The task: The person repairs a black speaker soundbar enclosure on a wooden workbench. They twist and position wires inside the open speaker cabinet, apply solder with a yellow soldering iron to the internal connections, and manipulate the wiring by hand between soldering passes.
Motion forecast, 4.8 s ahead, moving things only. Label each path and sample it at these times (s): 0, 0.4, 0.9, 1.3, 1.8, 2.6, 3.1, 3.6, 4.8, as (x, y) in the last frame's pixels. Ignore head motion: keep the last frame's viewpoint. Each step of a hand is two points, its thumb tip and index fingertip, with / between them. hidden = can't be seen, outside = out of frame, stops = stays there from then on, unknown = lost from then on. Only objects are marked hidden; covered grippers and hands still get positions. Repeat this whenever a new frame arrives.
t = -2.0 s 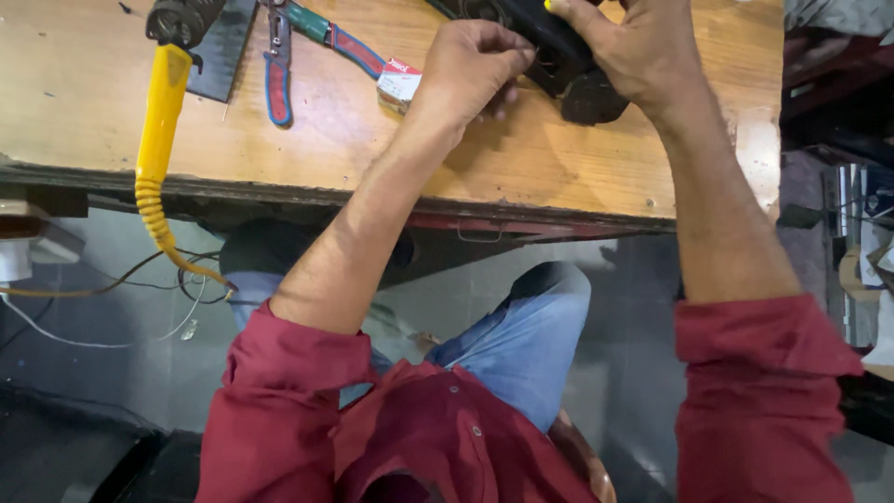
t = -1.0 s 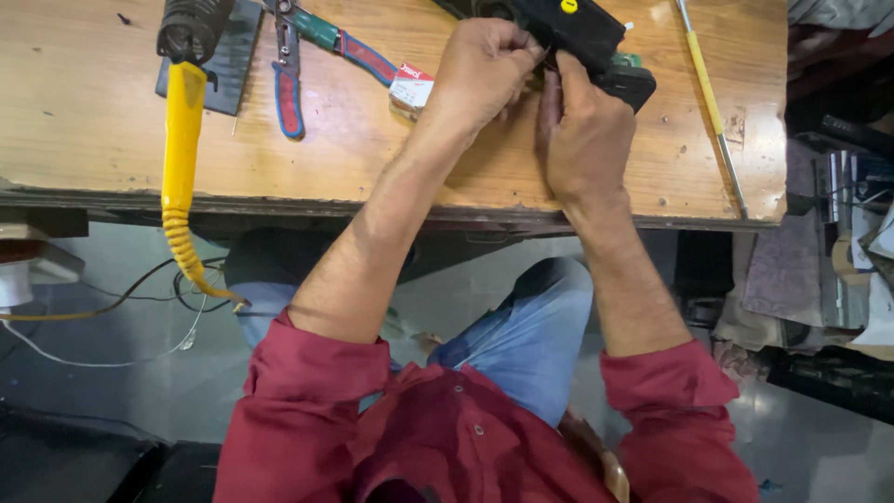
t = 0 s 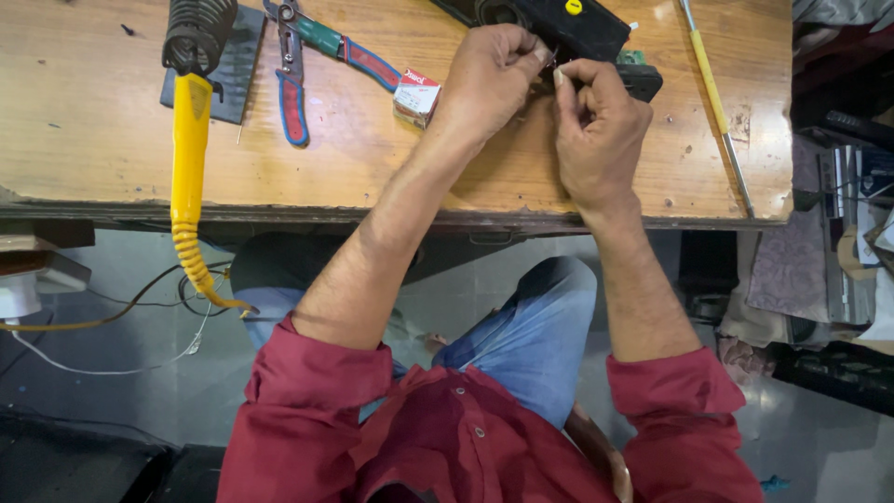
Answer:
right hand: (560, 75)/(562, 77) (559, 75)/(561, 78) (554, 70)/(556, 72) (558, 69)/(559, 71) (554, 72)/(553, 68) (557, 67)/(557, 67) (557, 69)/(558, 66) (564, 66)/(559, 44) (554, 97)/(549, 63)

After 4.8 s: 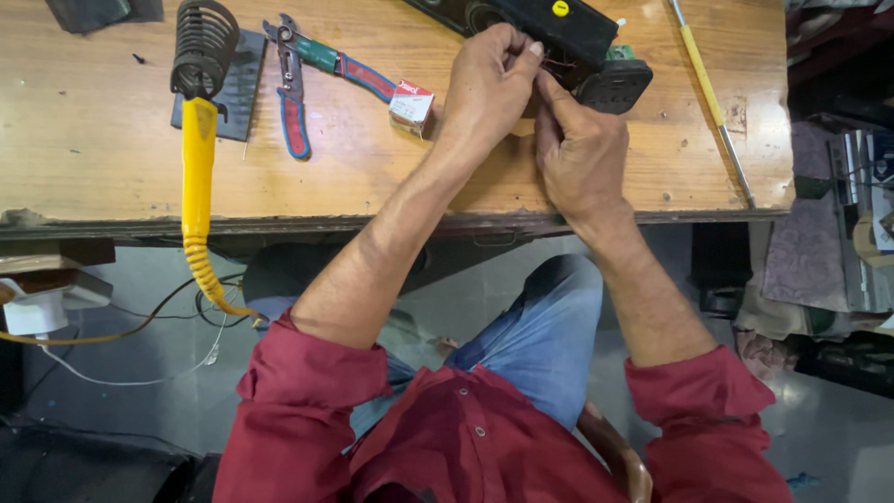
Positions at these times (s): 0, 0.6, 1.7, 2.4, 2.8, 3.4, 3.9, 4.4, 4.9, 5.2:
left hand: (540, 44)/(535, 56) (534, 42)/(533, 55) (517, 46)/(517, 38) (537, 62)/(536, 45) (541, 62)/(541, 47) stops
right hand: (544, 99)/(537, 67) (555, 68)/(548, 82) (554, 51)/(567, 79) (557, 53)/(568, 77) (559, 53)/(572, 78) (561, 54)/(566, 75) stops

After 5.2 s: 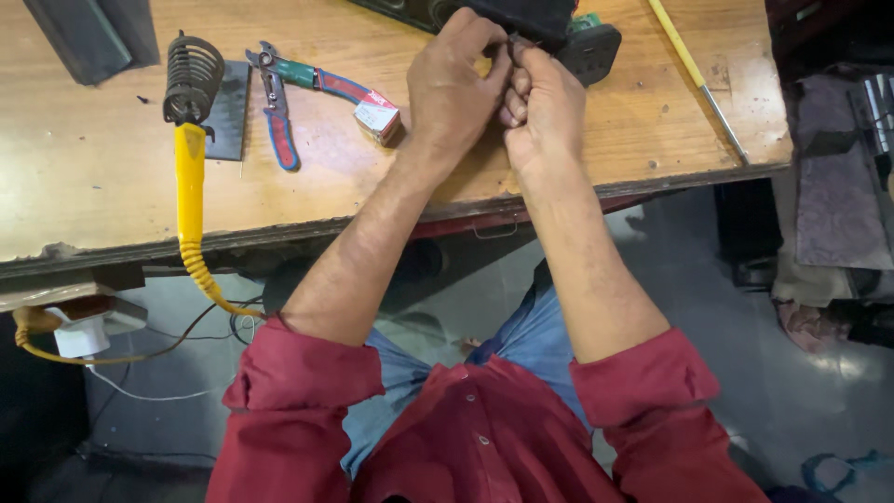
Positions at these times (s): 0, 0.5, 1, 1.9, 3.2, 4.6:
left hand: (505, 48)/(499, 40) (505, 42)/(499, 39) (506, 40)/(502, 37) (504, 46)/(502, 35) (505, 42)/(491, 60) (501, 57)/(509, 28)

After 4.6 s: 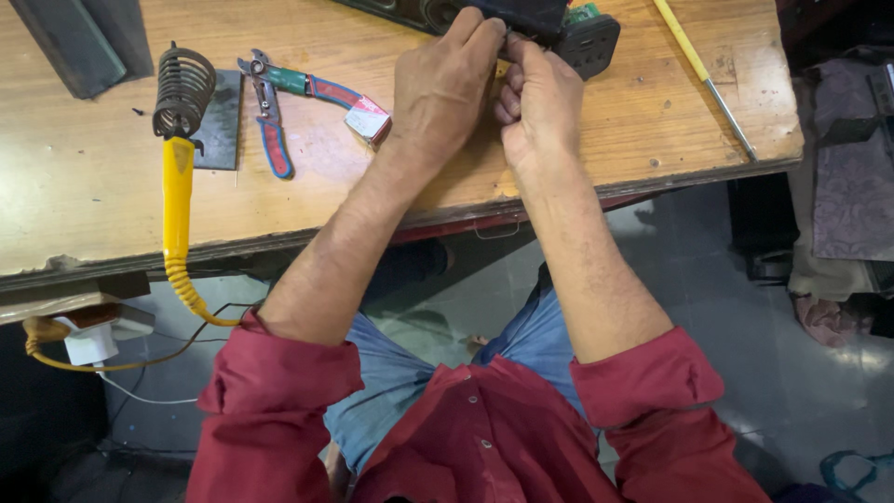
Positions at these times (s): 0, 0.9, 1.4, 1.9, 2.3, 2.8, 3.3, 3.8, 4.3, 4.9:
left hand: (492, 58)/(499, 29) (496, 39)/(492, 55) (480, 38)/(478, 22) (485, 53)/(496, 30) (495, 33)/(493, 26) (495, 27)/(498, 46) (495, 28)/(494, 50) (489, 22)/(490, 38) (406, 142)/(408, 124) (85, 309)/(75, 286)
right hand: (520, 38)/(515, 49) (514, 36)/(515, 51) (512, 34)/(519, 53) (518, 33)/(521, 58) (515, 34)/(516, 56) (514, 38)/(516, 56) (514, 37)/(515, 50) (516, 36)/(520, 55) (528, 64)/(521, 66) (208, 229)/(160, 172)

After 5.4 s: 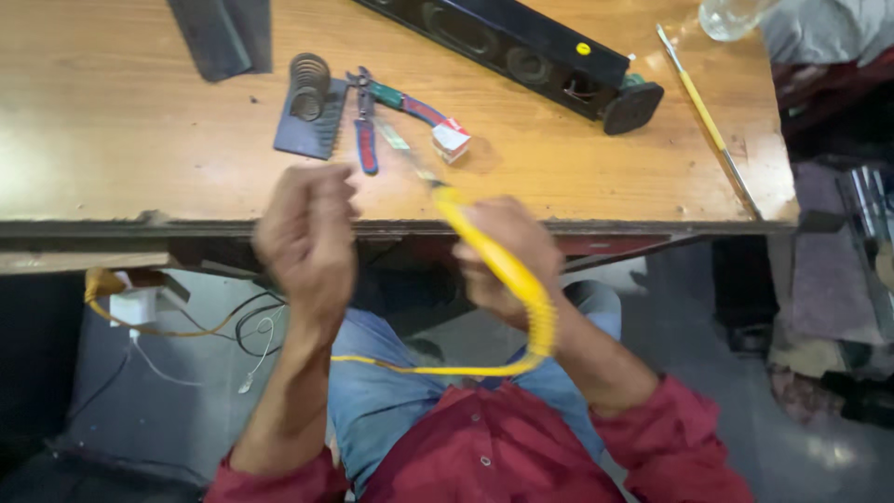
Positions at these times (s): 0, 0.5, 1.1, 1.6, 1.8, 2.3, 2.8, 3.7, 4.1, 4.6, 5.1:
yellow soldering iron: (461, 221) (618, 264) (625, 233) (588, 128) (585, 120) (605, 141) (617, 187) (582, 216) stops
small red and white solder wire box: (450, 140) (463, 135) (538, 86) (539, 97) (541, 101) (542, 134) (526, 86) (532, 96) stops
left hand: (340, 172)/(352, 163) (487, 137)/(473, 100) (555, 74)/(544, 75) (539, 50)/(561, 56) (541, 50)/(562, 66) (551, 139)/(553, 134) (552, 94)/(549, 79) (548, 86)/(547, 77) stops
right hand: (460, 243)/(470, 210) (615, 268)/(637, 254) (634, 236)/(640, 218) (530, 134)/(568, 113) (540, 117)/(560, 103) (562, 135)/(577, 130) (591, 186)/(606, 165) (576, 204)/(583, 184) stops

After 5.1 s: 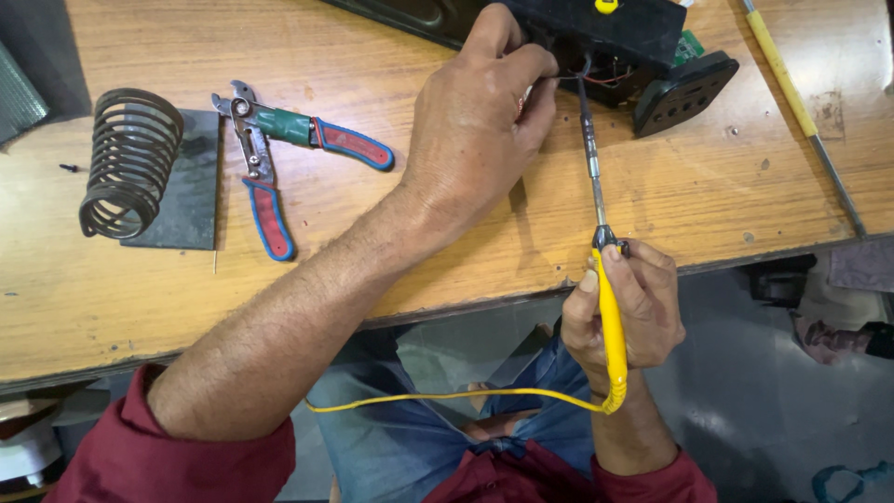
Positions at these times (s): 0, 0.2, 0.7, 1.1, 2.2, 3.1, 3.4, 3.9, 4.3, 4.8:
yellow soldering iron: (606, 271) (607, 272) (610, 273) (605, 271) (603, 271) (619, 273) (628, 282) (611, 278) (603, 274) (601, 273)
small red and white solder wire box: (525, 96) (525, 97) hidden hidden hidden hidden hidden (484, 88) (490, 88) (496, 89)
left hand: (552, 86)/(546, 74) (553, 86)/(547, 74) (553, 86)/(548, 73) (553, 87)/(548, 72) (552, 84)/(543, 72) (548, 82)/(539, 74) (512, 91)/(499, 83) (498, 83)/(491, 74) (502, 88)/(499, 75) (511, 85)/(504, 77)
right hand: (598, 271)/(608, 250) (599, 272)/(609, 250) (600, 271)/(612, 253) (596, 270)/(606, 248) (593, 271)/(603, 252) (609, 279)/(625, 258) (616, 287)/(633, 266) (600, 274)/(609, 257) (593, 270)/(602, 253) (587, 271)/(596, 253)

